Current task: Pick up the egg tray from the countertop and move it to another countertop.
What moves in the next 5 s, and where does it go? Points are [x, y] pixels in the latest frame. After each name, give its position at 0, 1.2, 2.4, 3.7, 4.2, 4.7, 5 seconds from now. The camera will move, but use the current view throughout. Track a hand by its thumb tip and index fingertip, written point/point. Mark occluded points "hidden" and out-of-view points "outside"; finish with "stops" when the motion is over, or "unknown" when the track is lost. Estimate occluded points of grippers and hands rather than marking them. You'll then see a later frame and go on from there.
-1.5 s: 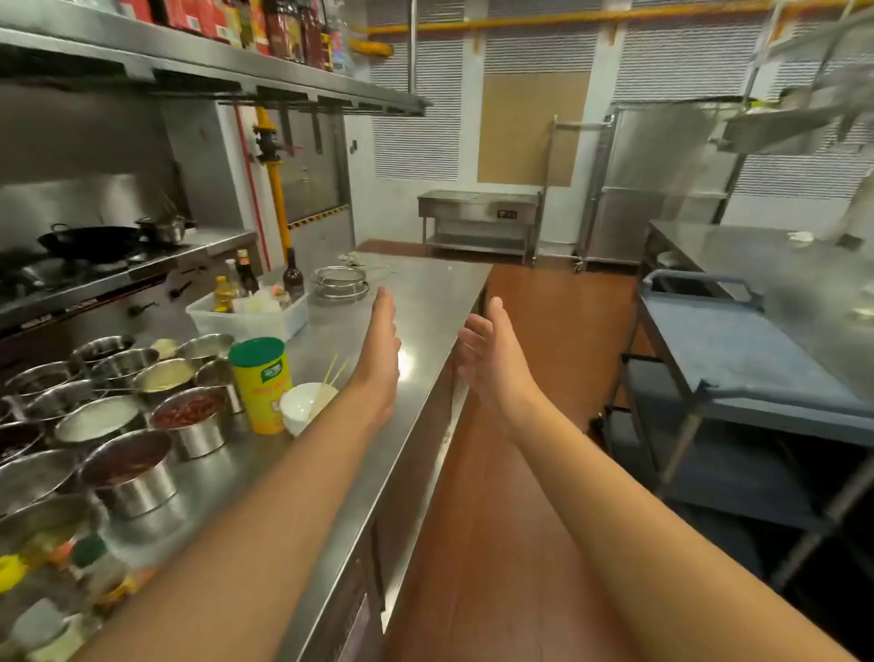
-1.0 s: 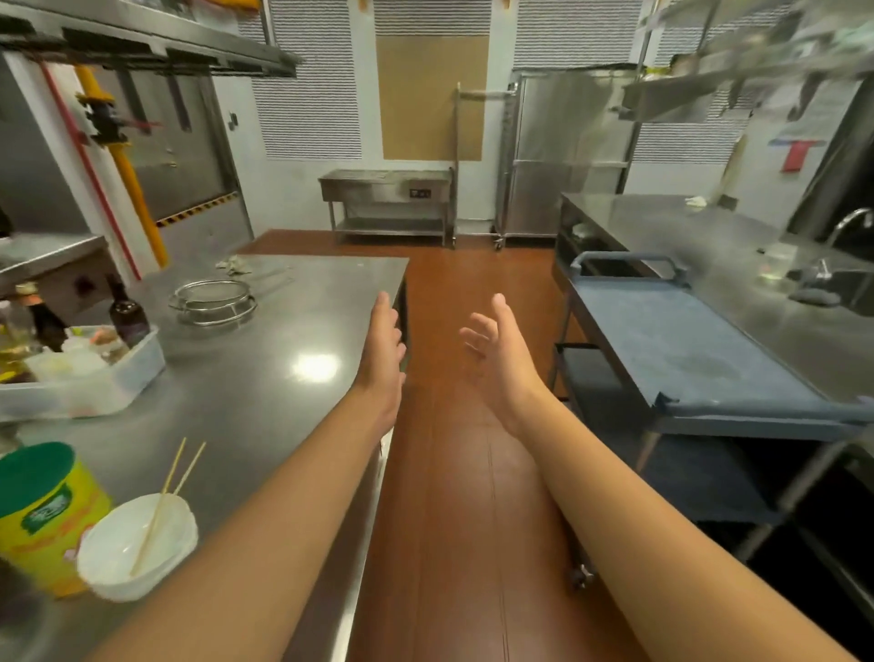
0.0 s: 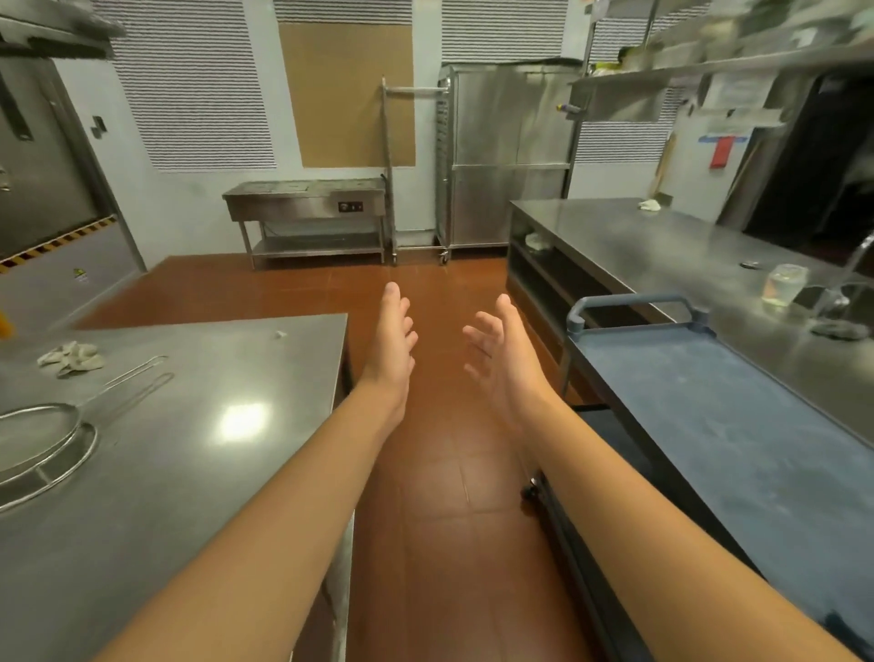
left hand: [393, 285]/[406, 293] [415, 184]/[420, 195] [328, 160]/[328, 170] [162, 169]/[153, 180] [92, 173]/[84, 184] outside outside
right hand: [497, 298]/[478, 309] [458, 186]/[451, 196] [358, 158]/[351, 168] [189, 162]/[180, 174] [120, 164]/[110, 176] [21, 177]/[11, 191] outside

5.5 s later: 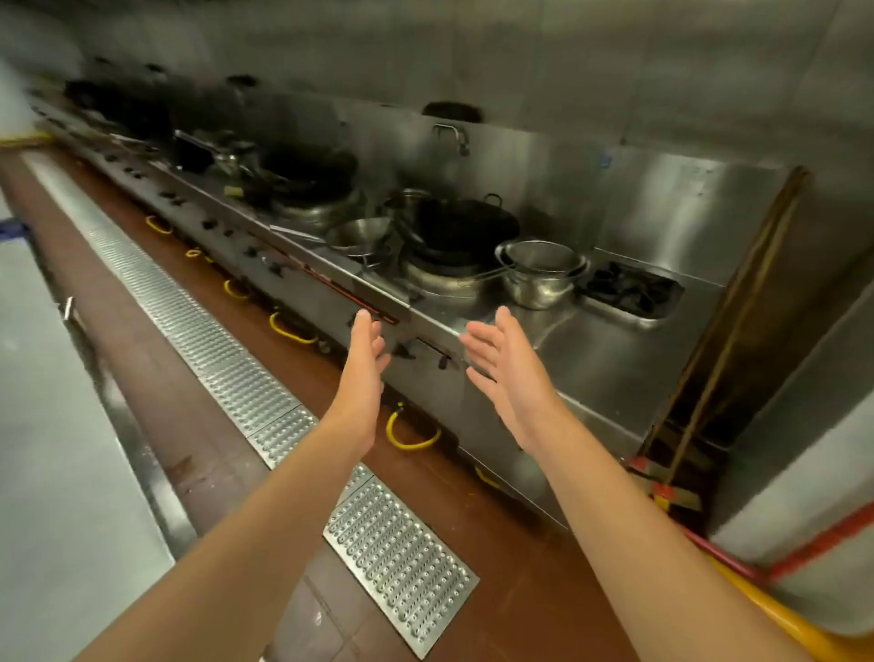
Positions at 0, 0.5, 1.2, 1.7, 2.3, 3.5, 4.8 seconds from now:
left hand: [363, 312]/[379, 319] [155, 267]/[181, 281] [129, 200]/[144, 217] [6, 192]/[20, 207] outside outside outside
right hand: [498, 309]/[466, 321] [259, 250]/[246, 270] [188, 184]/[180, 200] [87, 180]/[77, 200] [35, 147]/[29, 165] outside outside

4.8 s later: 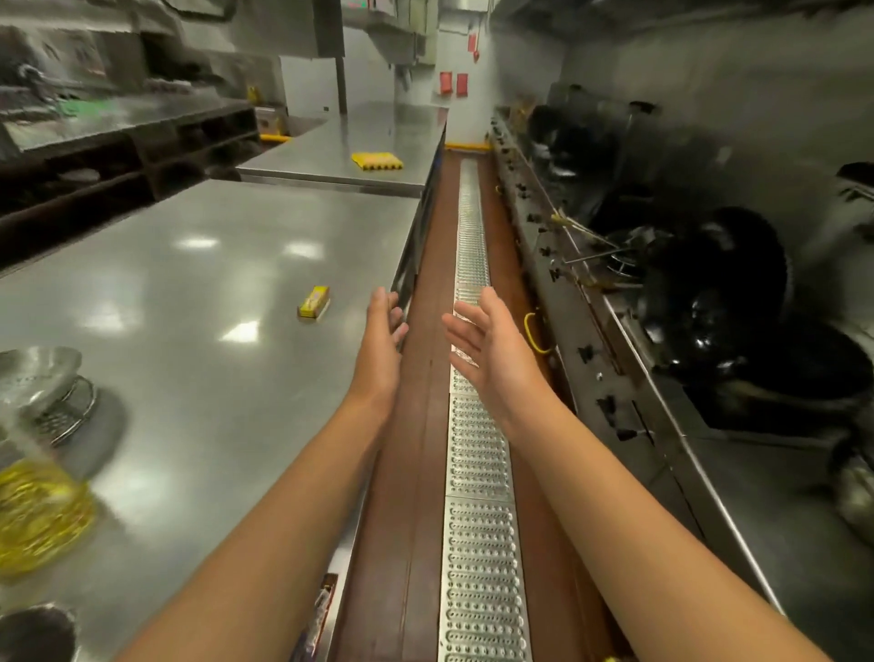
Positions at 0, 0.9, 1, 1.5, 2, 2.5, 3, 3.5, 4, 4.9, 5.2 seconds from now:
left hand: [377, 292]/[397, 290] [278, 234]/[284, 241] [257, 228]/[263, 236] [180, 216]/[183, 225] [315, 151]/[312, 161] [400, 128]/[399, 135] [460, 129]/[463, 136] [453, 114]/[452, 120] [374, 100]/[364, 107] [353, 115]/[336, 125] [392, 123]/[374, 136]
right hand: [481, 289]/[452, 300] [343, 219]/[325, 235] [320, 214]/[304, 229] [241, 204]/[223, 221] [362, 148]/[345, 159] [436, 131]/[423, 139] [487, 126]/[478, 134] [478, 116]/[468, 123] [393, 102]/[381, 109] [354, 110]/[344, 122] [380, 118]/[376, 132]

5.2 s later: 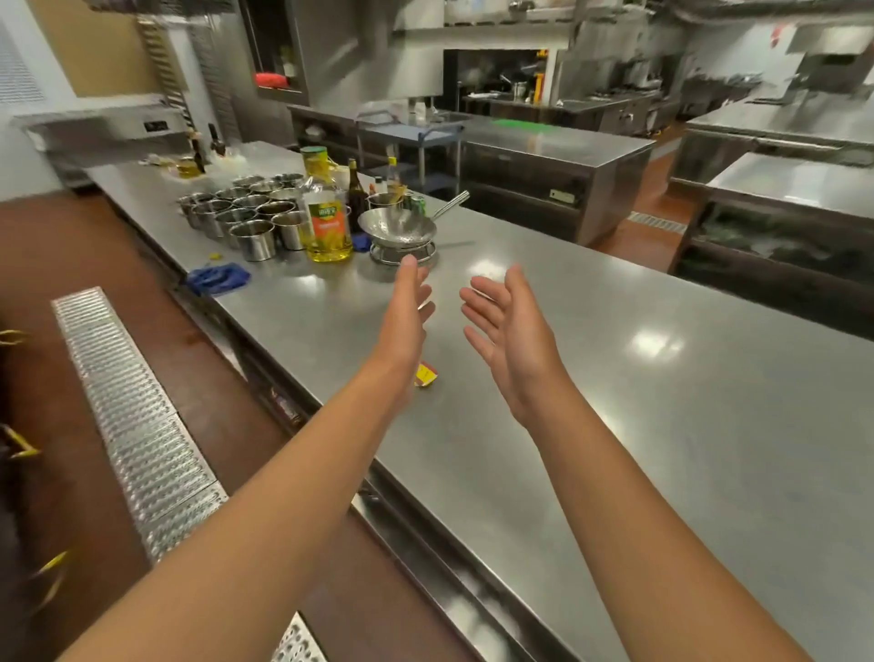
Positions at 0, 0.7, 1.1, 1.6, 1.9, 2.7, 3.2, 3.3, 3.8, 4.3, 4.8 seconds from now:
left hand: [410, 259]/[428, 264] [148, 284]/[202, 282] outside outside outside outside outside/[61, 219] outside/[59, 229] [31, 223]/[109, 228] [213, 219]/[265, 231] [607, 281]/[603, 284]
right hand: [507, 269]/[470, 278] [258, 278]/[245, 291] [46, 280]/[42, 297] outside outside outside [107, 204]/[129, 220] [97, 215]/[119, 232] [144, 220]/[155, 229] [330, 244]/[317, 247] [757, 321]/[692, 314]

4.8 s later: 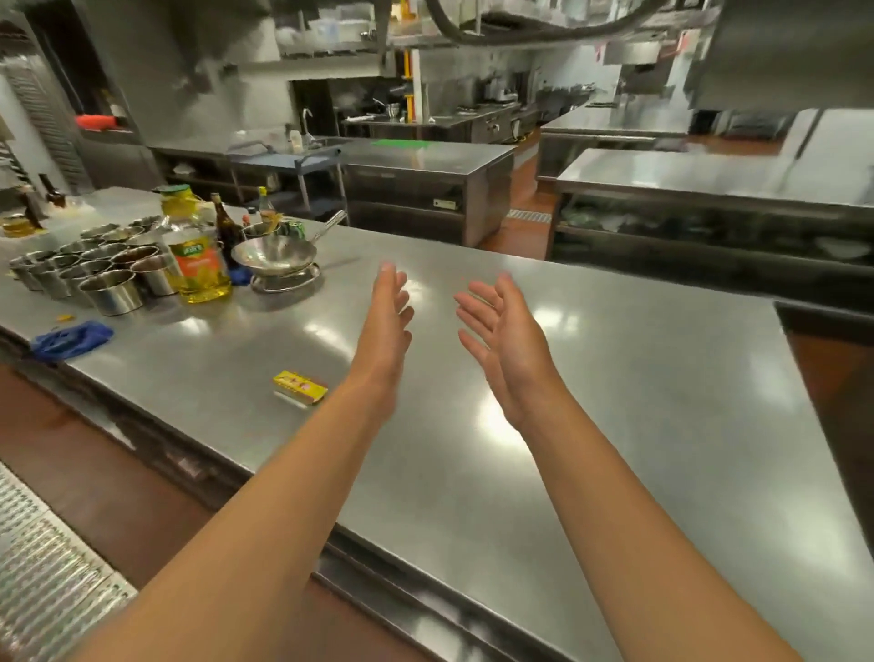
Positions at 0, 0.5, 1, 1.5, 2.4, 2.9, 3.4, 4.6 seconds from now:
left hand: [388, 264]/[405, 268] [760, 279]/[758, 289] outside outside outside outside outside unknown
right hand: [497, 274]/[470, 279] outside/[865, 318] outside unknown

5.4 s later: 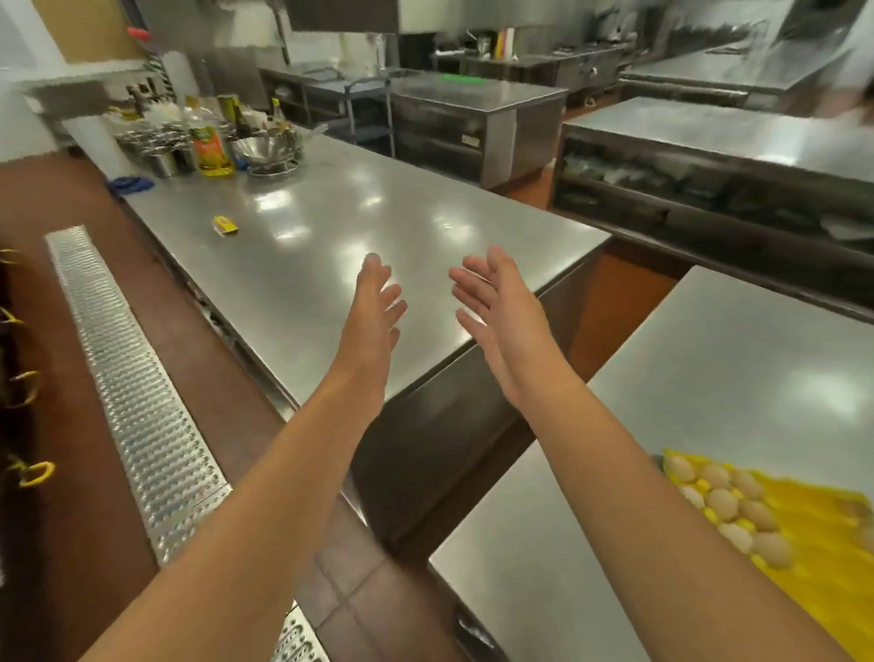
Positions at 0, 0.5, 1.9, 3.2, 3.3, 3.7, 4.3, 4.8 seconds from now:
yellow egg tray with eggs: [785, 546] [785, 546] [785, 546] [785, 546] [785, 546] [790, 570] [789, 573] [785, 581]
left hand: [372, 257]/[391, 263] [350, 261]/[376, 263] [248, 267]/[300, 264] [728, 498]/[714, 507] [720, 512]/[705, 519] [706, 534]/[715, 553] [692, 533]/[701, 543] [688, 533]/[688, 548]
right hand: [488, 248]/[462, 255] [478, 272]/[457, 275] [414, 277]/[392, 274] outside outside outside outside outside

